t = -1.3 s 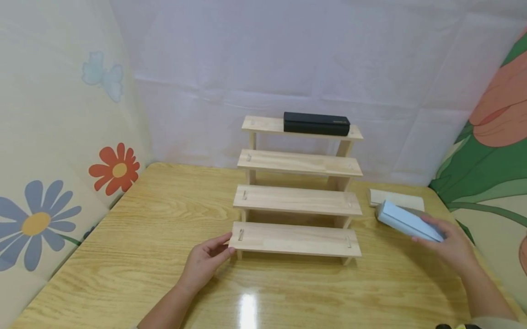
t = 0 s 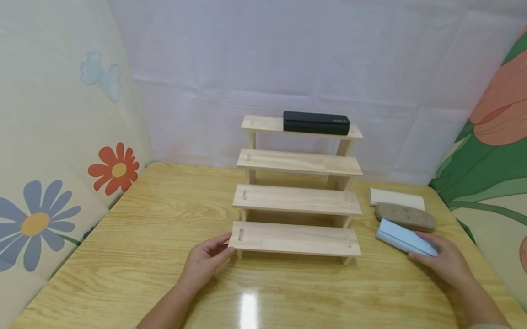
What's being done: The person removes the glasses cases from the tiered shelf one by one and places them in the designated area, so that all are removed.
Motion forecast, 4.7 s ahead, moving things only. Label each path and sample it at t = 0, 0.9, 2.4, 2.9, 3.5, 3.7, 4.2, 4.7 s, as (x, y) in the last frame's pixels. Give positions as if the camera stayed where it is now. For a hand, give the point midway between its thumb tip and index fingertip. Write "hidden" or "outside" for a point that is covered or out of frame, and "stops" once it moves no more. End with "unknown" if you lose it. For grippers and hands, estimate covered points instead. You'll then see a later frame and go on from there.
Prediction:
light blue glasses case: (407, 239) (410, 237) hidden (413, 230) (403, 229) stops

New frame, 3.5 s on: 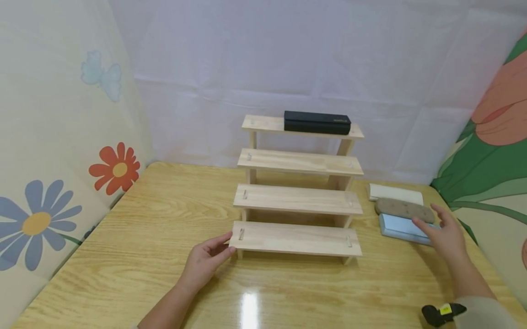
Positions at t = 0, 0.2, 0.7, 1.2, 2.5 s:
right hand: (404, 208) (397, 198) (379, 174) (363, 153) unknown

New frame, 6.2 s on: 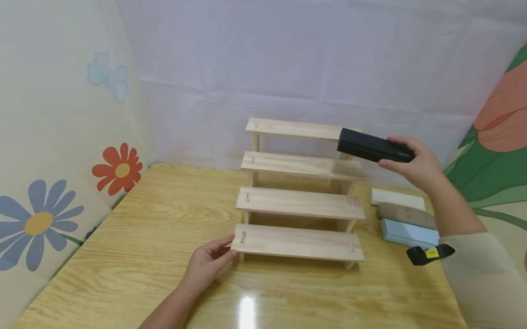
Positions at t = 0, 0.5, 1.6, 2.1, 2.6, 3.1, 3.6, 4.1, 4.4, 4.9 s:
black glasses case: (375, 148) (394, 157) (418, 191) (426, 211) (427, 234) (426, 248) (423, 258) (421, 261) stops
right hand: (364, 149) (382, 158) (406, 191) (413, 212) (415, 235) (414, 250) (411, 258) (408, 260) stops

